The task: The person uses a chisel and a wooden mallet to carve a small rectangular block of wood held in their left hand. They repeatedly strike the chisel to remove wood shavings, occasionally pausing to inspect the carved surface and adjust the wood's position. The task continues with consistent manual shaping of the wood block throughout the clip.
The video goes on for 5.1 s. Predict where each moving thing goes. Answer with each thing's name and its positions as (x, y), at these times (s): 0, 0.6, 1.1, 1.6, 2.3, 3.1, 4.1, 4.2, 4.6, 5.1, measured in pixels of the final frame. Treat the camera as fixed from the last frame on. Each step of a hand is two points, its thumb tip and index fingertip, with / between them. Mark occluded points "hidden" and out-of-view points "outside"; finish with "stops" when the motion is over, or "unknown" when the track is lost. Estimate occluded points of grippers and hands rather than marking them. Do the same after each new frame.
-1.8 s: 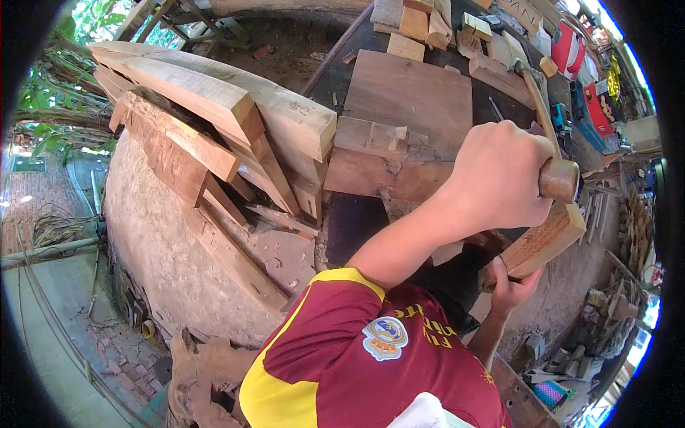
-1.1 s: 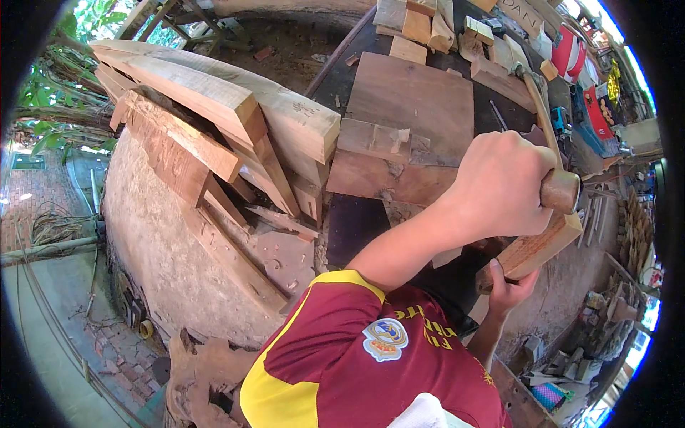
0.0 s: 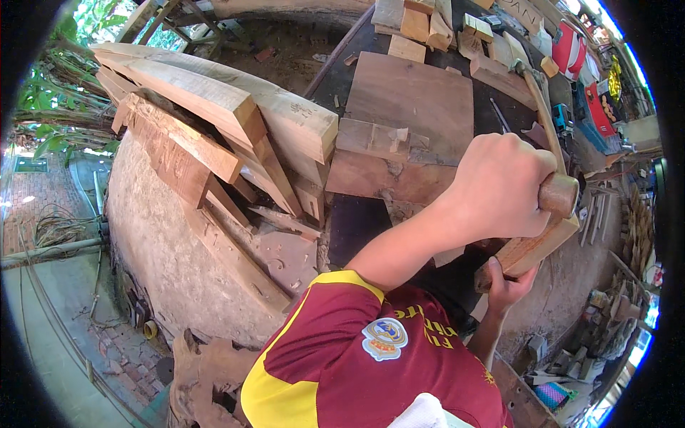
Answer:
wooden-handled chisel: (557, 194) (553, 176) (563, 180) (552, 178) (536, 189) (514, 194) (539, 152) (542, 141) (548, 139) (551, 135)
wooden block mallet: (532, 249) (620, 239) (616, 257) (583, 185) (558, 214) (558, 219) (558, 252) (564, 249) stops
left hand: (536, 199)/(535, 183) (529, 191)/(523, 174) (536, 195)/(531, 178) (530, 189)/(526, 174) (519, 191)/(518, 181) (506, 194)/(501, 186) (536, 162)/(529, 148) (537, 154)/(529, 140) (536, 148)/(532, 139) (541, 142)/(531, 134)
right hand: (497, 258)/(529, 246) (616, 226)/(645, 222) (606, 235)/(632, 239) (556, 226)/(589, 209) (532, 245)/(566, 236) (524, 246)/(554, 232) (523, 267)/(554, 256) (529, 266)/(561, 256) (537, 269)/(568, 258) (533, 265)/(565, 254)

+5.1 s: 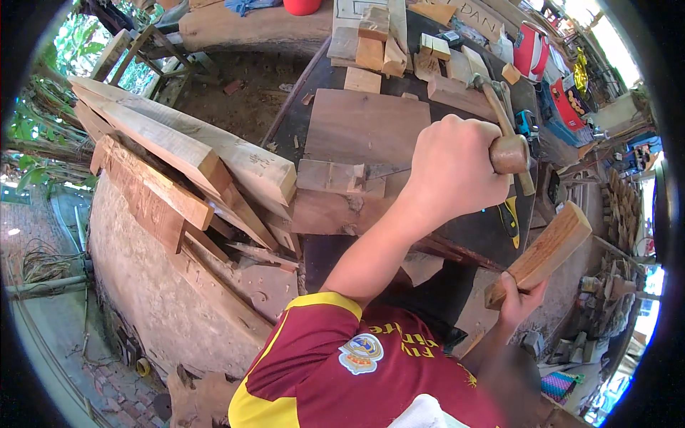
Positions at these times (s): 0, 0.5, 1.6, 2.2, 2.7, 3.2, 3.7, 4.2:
wooden-handled chisel: (507, 154) (508, 156) (495, 133) (508, 132) (507, 154) (501, 172) (483, 184) (494, 186)
wooden block mallet: (544, 254) (543, 252) (594, 227) (587, 183) (550, 167) (571, 228) (508, 197) (507, 249)
left hand: (497, 163)/(487, 157) (499, 164)/(488, 158) (487, 151)/(472, 139) (484, 154)/(478, 145) (486, 170)/(481, 159) (482, 182)/(481, 169) (467, 191)/(466, 180) (484, 189)/(480, 183)
right hand: (508, 275)/(540, 258) (506, 274)/(538, 258) (587, 221)/(613, 219) (582, 179)/(606, 167) (533, 218)/(559, 195) (536, 227)/(567, 216) (498, 237)/(523, 210) (480, 275)/(508, 255)

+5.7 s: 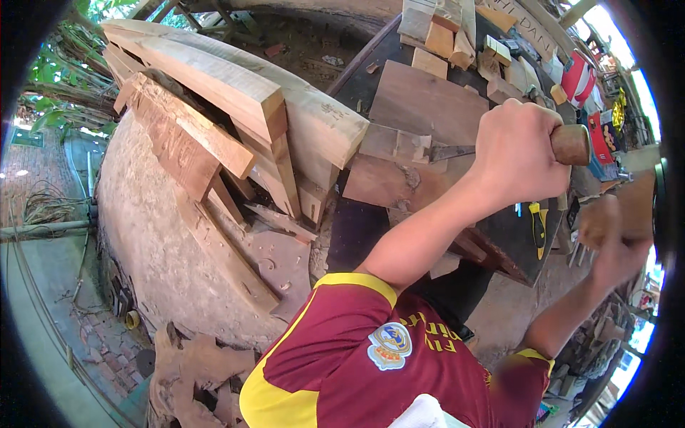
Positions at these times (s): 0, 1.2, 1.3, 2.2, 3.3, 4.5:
wooden-handled chisel: (569, 144) (565, 162) (565, 164) (527, 230) (529, 203) (496, 161)
wooden block mallet: (621, 214) (611, 238) (612, 241) (538, 260) (516, 249) (571, 236)
left hand: (550, 156)/(547, 143) (548, 171)/(544, 159) (549, 173)/(545, 160) (509, 227)/(513, 217) (517, 202)/(514, 195) (486, 166)/(482, 159)
right hand: (608, 203)/(633, 196) (595, 225)/(615, 221) (597, 227)/(615, 225) (507, 273)/(533, 263) (486, 272)/(515, 254) (551, 239)/(574, 236)

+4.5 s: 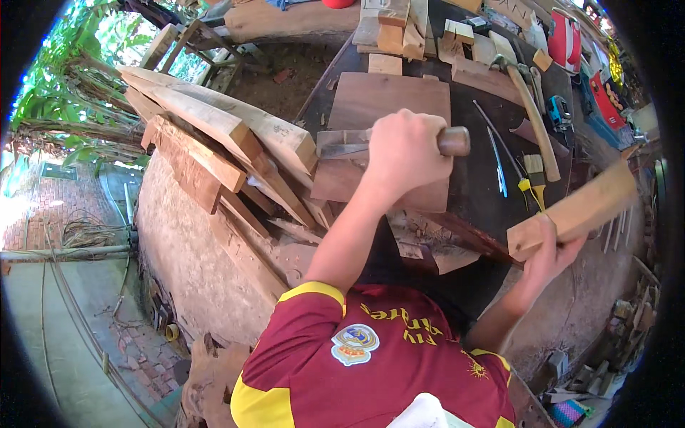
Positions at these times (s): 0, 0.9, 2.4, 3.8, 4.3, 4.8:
wooden-handled chisel: (453, 141) (506, 122) (426, 119) (495, 164) (496, 143) (474, 130)
wooden block mallet: (573, 212) (599, 215) (521, 230) (530, 237) (526, 175) (561, 186)
small rectangular carved wood block: (345, 144) (345, 144) (342, 135) (358, 146) stops
left hand: (443, 149)/(436, 142) (488, 130)/(482, 123) (418, 131)/(408, 121) (476, 167)/(484, 155) (475, 151)/(477, 141) (456, 140)/(455, 131)
right hand: (547, 218)/(577, 212) (568, 205)/(597, 206) (491, 260)/(523, 237) (497, 265)/(530, 246) (504, 214)/(540, 192) (531, 209)/(561, 194)

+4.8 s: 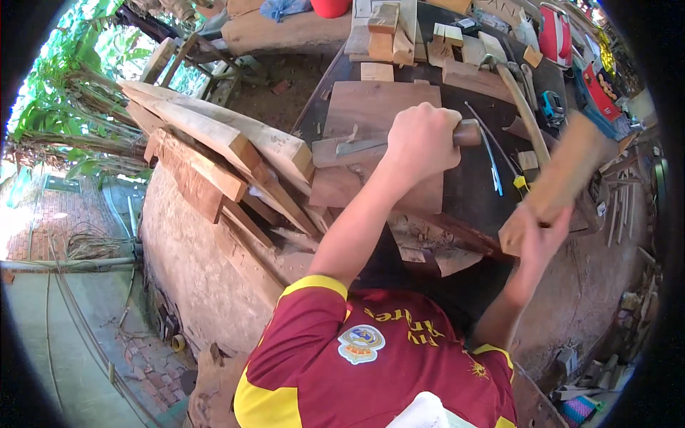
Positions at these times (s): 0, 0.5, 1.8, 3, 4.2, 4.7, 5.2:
wooden-handled chisel: (466, 133) (488, 130) (398, 228) (366, 169) (503, 224) (519, 176) (513, 151)
wooden block mallet: (557, 182) (568, 207) (511, 215) (508, 248) (529, 294) (531, 301) (548, 295)
small rectangular carved wood block: (347, 151) (347, 151) (347, 151) (377, 186) (351, 165) stops
left hand: (448, 144)/(446, 135) (469, 140)/(469, 130) (396, 226)/(407, 218) (359, 186)/(370, 156) (486, 221)/(493, 207) (493, 183)/(494, 164) (490, 167)/(481, 149)
right hand: (527, 208)/(557, 190) (537, 221)/(572, 209) (485, 249)/(514, 221) (475, 270)/(495, 254) (494, 306)/(522, 298) (494, 310)/(526, 295) (510, 301)/(551, 285)

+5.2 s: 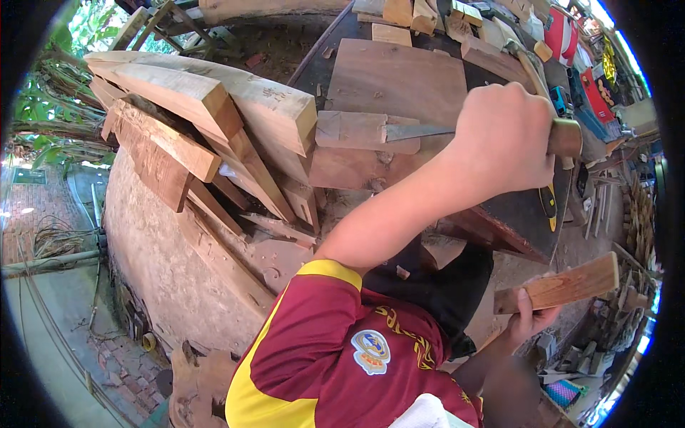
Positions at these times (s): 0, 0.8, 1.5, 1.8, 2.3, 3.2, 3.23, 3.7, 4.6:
wooden-handled chisel: (563, 138) (556, 136) (543, 113) (550, 127) (548, 146) (545, 151) (543, 152) (531, 145) (538, 144)
wooden block mallet: (562, 286) (605, 288) (582, 142) (577, 156) (610, 199) (580, 173) (567, 171) (576, 173) (598, 203)
left hand: (537, 151)/(528, 130) (530, 142)/(521, 130) (517, 129)/(506, 117) (519, 134)/(509, 122) (519, 151)/(514, 138) (514, 159)/(512, 144) (513, 158)/(510, 143) (506, 152)/(507, 133) (508, 149)/(512, 133)
right hand: (525, 293)/(563, 276) (593, 275)/(614, 276) (561, 198)/(598, 183) (563, 206)/(600, 194) (577, 221)/(606, 215) (565, 220)/(593, 220) (549, 220)/(579, 213) (550, 223)/(591, 210) (556, 214)/(588, 207)

